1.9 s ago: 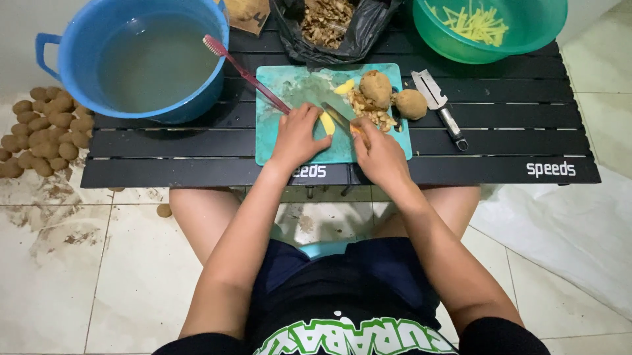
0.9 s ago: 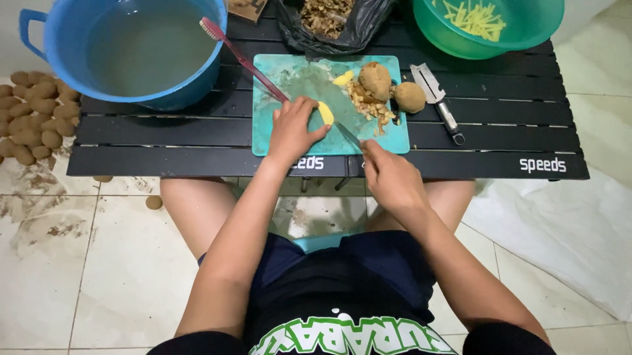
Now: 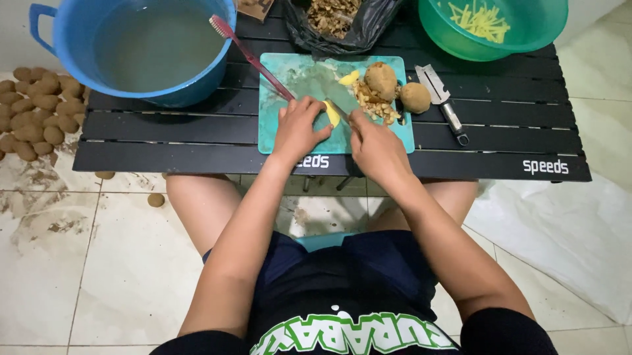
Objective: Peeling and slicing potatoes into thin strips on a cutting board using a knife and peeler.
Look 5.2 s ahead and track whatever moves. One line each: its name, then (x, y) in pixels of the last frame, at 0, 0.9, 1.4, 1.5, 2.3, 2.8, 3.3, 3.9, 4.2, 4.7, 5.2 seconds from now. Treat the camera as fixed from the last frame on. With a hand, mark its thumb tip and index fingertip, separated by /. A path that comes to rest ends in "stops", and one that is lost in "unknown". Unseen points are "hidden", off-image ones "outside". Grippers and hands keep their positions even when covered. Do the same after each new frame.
orange-handled knife: (345, 116) (343, 114) (342, 120) (341, 121) (348, 138) (366, 159) (364, 153) (370, 135) (363, 134) (372, 136) (374, 139)
left hand: (332, 128)/(324, 113) (328, 122)/(323, 109) (327, 119)/(324, 113) (327, 120)/(323, 113) (325, 109)/(320, 112) (324, 108)/(320, 111) (319, 108)/(320, 108) (324, 115)/(325, 114) (322, 113)/(327, 113) (337, 88)/(331, 107) (341, 105)/(335, 106)
right hand: (356, 132)/(349, 125) (355, 127)/(349, 117) (352, 140)/(347, 128) (353, 139)/(348, 131) (355, 154)/(351, 141) (374, 180)/(373, 161) (378, 161)/(375, 151) (383, 141)/(379, 131) (376, 141)/(373, 131) (385, 144)/(379, 132) (386, 147)/(379, 135)

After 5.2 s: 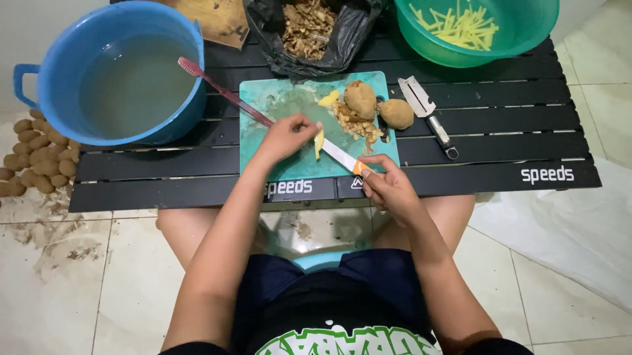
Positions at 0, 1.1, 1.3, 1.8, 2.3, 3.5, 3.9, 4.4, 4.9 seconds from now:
orange-handled knife: (353, 164) (381, 139) (379, 135) (378, 125) (387, 121) (391, 123) (402, 119) (398, 118) (390, 125)
long peeled potato slice, cut into strips: (319, 141) outside (467, 3) hidden hidden hidden hidden hidden hidden
thin potato strip: hidden hidden hidden (338, 103) hidden (335, 72) (345, 108) (319, 106) hidden
left hand: (318, 131)/(314, 131) outside outside (343, 67)/(340, 60) (338, 96)/(326, 95) (340, 54)/(345, 59) (337, 94)/(341, 90) (324, 92)/(317, 88) outside
right hand: (365, 172)/(358, 159) (383, 147)/(379, 136) (385, 146)/(379, 133) (386, 144)/(384, 131) (396, 139)/(395, 125) (400, 140)/(397, 126) (407, 137)/(409, 122) (406, 137)/(405, 123) (397, 141)/(398, 125)

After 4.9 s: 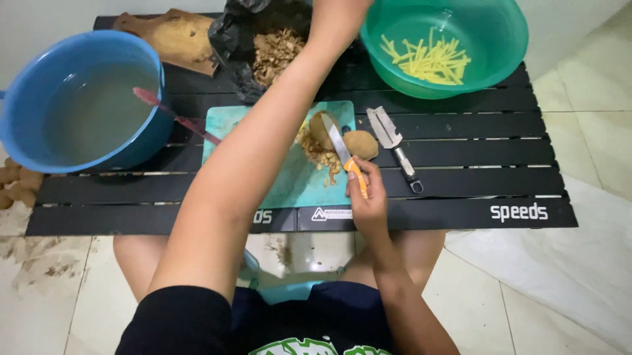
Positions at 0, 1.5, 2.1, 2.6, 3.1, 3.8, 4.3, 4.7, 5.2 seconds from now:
orange-handled knife: (346, 158) (341, 157) (290, 177) (275, 188) (268, 189) (283, 206) (317, 190) (303, 196) (335, 178)
small peeled potato slice: (303, 129) (267, 152) (257, 168) (266, 182) (264, 177) (264, 176) (266, 178) (264, 178) (302, 108)
left hand: (350, 28)/(350, 26) (271, 144)/(271, 134) (267, 175)/(262, 165) (276, 189)/(270, 172) (278, 185)/(270, 172) (280, 184)/(270, 171) (271, 180)/(271, 173) (265, 173)/(269, 166) (311, 111)/(310, 108)
right hand: (353, 175)/(354, 159) (348, 173)/(349, 157) (298, 186)/(297, 172) (284, 203)/(282, 188) (277, 207)/(275, 191) (297, 230)/(295, 211) (331, 197)/(329, 185) (314, 202)/(311, 188) (351, 188)/(346, 174)

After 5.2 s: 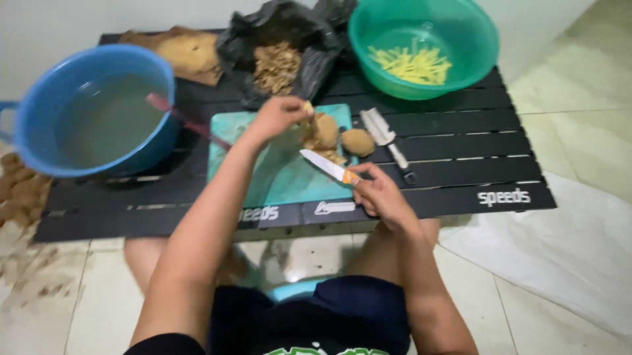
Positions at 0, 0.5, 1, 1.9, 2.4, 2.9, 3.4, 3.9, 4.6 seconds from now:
orange-handled knife: (339, 173) (362, 162) (364, 159) (363, 160) (301, 175) (322, 152) (332, 167) (383, 165) (373, 164)
small peeled potato slice: (308, 108) (408, 39) hidden hidden hidden hidden hidden hidden hidden
large unpeeled potato: (324, 130) (324, 130) (324, 130) (314, 108) (260, 142) (265, 161) (265, 161) (270, 167) (271, 167)
pile of potato peels: (326, 153) (326, 153) (326, 153) (326, 153) (326, 153) (328, 133) (329, 137) (329, 144) (329, 144)
left hand: (313, 113)/(311, 111) (416, 25)/(397, 36) (333, 57)/(330, 60) (328, 122)/(326, 98) (276, 155)/(260, 123) (280, 176)/(267, 142) (280, 178)/(268, 143) (282, 183)/(273, 149) (282, 184)/(271, 150)
right hand: (353, 181)/(348, 169) (362, 178)/(353, 170) (368, 180)/(364, 168) (372, 176)/(377, 160) (316, 188)/(315, 178) (337, 170)/(339, 157) (349, 187)/(352, 176) (393, 176)/(399, 168) (360, 155)/(356, 122)

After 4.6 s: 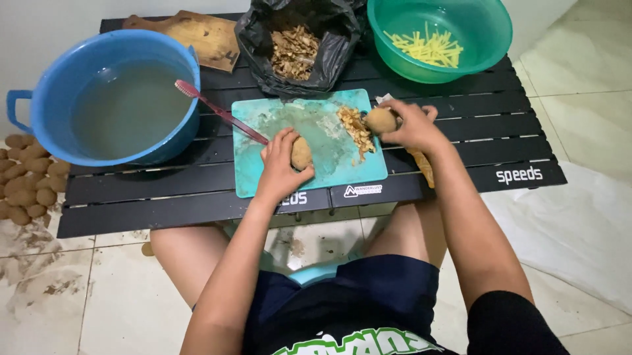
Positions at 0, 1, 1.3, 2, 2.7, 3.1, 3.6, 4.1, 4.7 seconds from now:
smaller unpeeled potato: (380, 120) (371, 64) stops
pile of potato peels: (355, 128) (359, 142) (350, 129) (318, 90) (285, 49) hidden hidden hidden hidden
right hand: (384, 139)/(380, 107) (341, 117)/(331, 110) (340, 153)/(343, 127) (328, 85)/(342, 96) (291, 10)/(297, 16) (344, 39)/(344, 35) (346, 127)/(336, 117) (353, 151)/(340, 144) (312, 10)/outside

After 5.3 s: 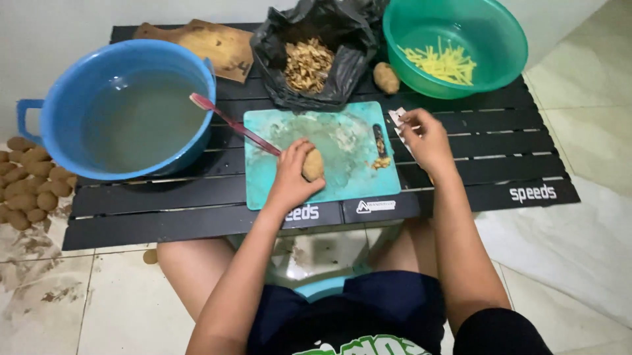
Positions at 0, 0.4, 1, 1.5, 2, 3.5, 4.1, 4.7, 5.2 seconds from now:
small potato peel scraps: (380, 162) (380, 162) (380, 162) (380, 162) (380, 162) (378, 170) (384, 157) (377, 184) (377, 184)
right hand: (403, 127)/(399, 118) (384, 153)/(374, 131) (383, 144)/(374, 136) (381, 100)/(382, 97) (319, 50)/(317, 36) (380, 169)/(380, 155) (388, 157)/(386, 149) (377, 169)/(376, 156) (390, 163)/(380, 150)

